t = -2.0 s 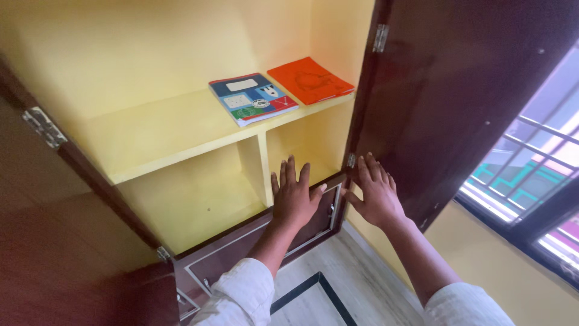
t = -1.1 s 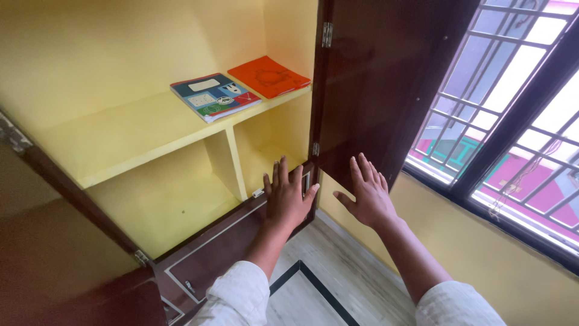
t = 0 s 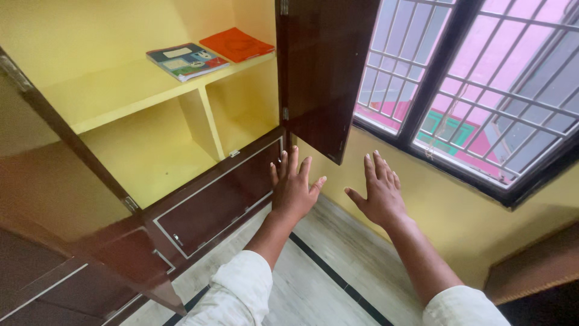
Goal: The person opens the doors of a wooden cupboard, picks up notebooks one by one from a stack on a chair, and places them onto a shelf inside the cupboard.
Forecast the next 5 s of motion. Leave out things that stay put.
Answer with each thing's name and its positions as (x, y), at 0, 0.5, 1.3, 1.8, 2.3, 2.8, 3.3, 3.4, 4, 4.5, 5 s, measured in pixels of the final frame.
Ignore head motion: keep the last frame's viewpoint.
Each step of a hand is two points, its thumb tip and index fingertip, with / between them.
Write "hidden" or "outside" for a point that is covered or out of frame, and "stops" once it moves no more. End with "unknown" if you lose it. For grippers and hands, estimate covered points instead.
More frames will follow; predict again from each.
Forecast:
left hand: (322, 178)/(307, 157) (331, 189)/(320, 164) (355, 220)/(351, 191) (432, 264)/(430, 229) outside/(535, 299) outside outside outside outside outside outside
right hand: (347, 189)/(369, 154) (358, 198)/(388, 166) (383, 242)/(427, 219) (455, 308)/(525, 299) outside outside outside outside outside outside outside

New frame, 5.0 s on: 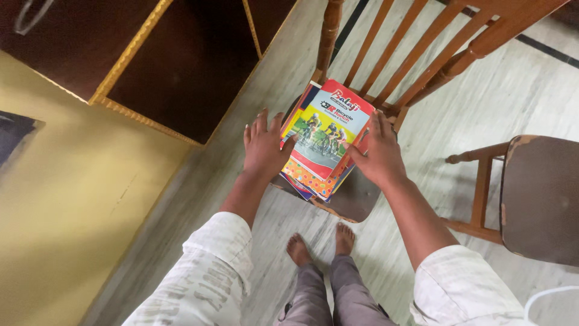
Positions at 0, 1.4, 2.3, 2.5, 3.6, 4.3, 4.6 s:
Balaji notebook with cyclists on the cover: (327, 130) (325, 139) (327, 156) (328, 154) (332, 140) (322, 149) (314, 145)
left hand: (295, 138)/(279, 114) (313, 165)/(299, 140) (300, 161)/(297, 157) (300, 161)/(299, 155) (299, 152)/(299, 142) (282, 163)/(285, 151) (273, 159)/(276, 146)
right hand: (345, 145)/(377, 111) (329, 168)/(345, 151) (343, 177)/(353, 155) (345, 178)/(355, 153) (353, 171)/(367, 134) (348, 182)/(363, 142) (344, 177)/(355, 136)

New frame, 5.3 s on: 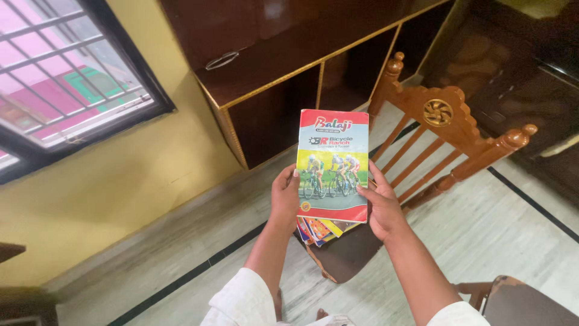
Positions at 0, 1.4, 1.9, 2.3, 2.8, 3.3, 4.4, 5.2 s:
Balaji notebook with cyclists on the cover: (333, 166) (224, 210) (170, 241) (135, 253) (112, 250) (97, 260) outside outside
left hand: (297, 172)/(304, 166) (183, 235)/(189, 220) (123, 276)/(132, 256) (87, 299)/(97, 278) (72, 306)/(80, 284) (63, 323)/(65, 304) outside outside
right hand: (357, 189)/(363, 161) (259, 227)/(260, 197) (210, 252)/(208, 219) (181, 255)/(175, 223) (164, 238)/(148, 211) (146, 239)/(128, 216) outside outside

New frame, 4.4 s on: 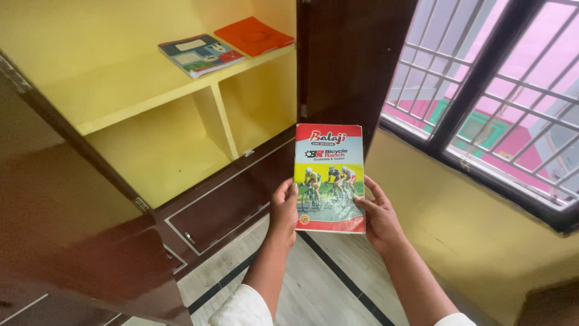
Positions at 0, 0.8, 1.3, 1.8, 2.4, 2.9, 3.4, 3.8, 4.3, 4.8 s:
Balaji notebook with cyclists on the cover: (329, 177) (283, 139) (264, 120) (242, 113) (191, 83) (164, 73) (155, 70) (145, 68) (139, 70) (134, 70)
left hand: (295, 184)/(302, 179) (254, 151)/(255, 148) (239, 136)/(241, 132) (218, 130)/(211, 124) (174, 95)/(163, 93) (148, 80)/(139, 77) (139, 71)/(127, 72) (134, 71)/(121, 71) (132, 85)/(122, 73) (123, 82)/(114, 77)
right hand: (357, 198)/(359, 177) (309, 150)/(308, 135) (292, 127)/(286, 114) (269, 118)/(263, 105) (212, 91)/(209, 76) (190, 81)/(184, 68) (179, 77)/(181, 65) (166, 75)/(173, 61) (161, 87)/(160, 63) (150, 82)/(154, 66)

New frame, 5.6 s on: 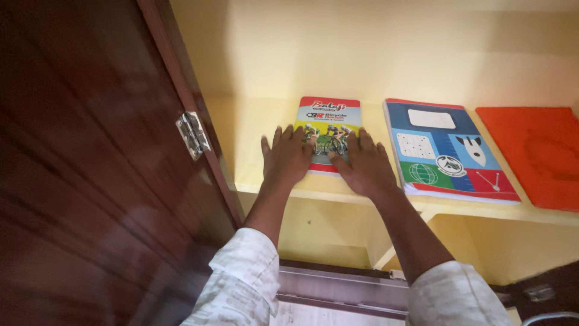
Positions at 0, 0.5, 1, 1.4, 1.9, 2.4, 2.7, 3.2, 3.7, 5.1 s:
left hand: (311, 142)/(300, 129) (327, 143)/(301, 121) (330, 168)/(305, 133) (326, 184)/(305, 144) (327, 211)/(298, 167) (331, 260)/(303, 219) (329, 310)/(297, 265) outside/(330, 303) outside/(340, 323) outside
right hand: (334, 157)/(354, 134) (344, 154)/(370, 125) (344, 177)/(377, 141) (344, 194)/(375, 157) (343, 227)/(371, 184) (371, 287)/(399, 243) (387, 321)/(419, 274) outside/(441, 318) outside outside

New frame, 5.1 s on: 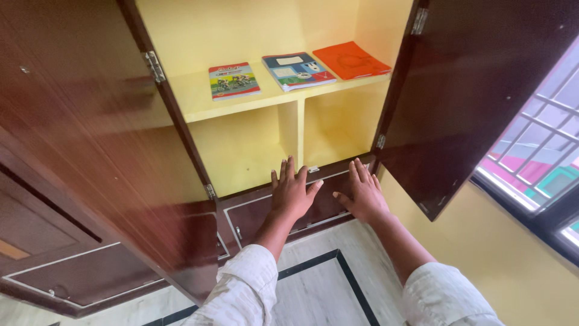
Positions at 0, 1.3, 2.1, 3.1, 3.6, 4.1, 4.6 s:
left hand: (320, 183)/(304, 167) (388, 222)/(365, 199) (394, 238)/(383, 207) (436, 295)/(430, 254) outside/(502, 318) outside outside
right hand: (336, 196)/(354, 161) (404, 241)/(425, 202) (411, 256)/(448, 225) (448, 314)/(504, 293) outside outside outside

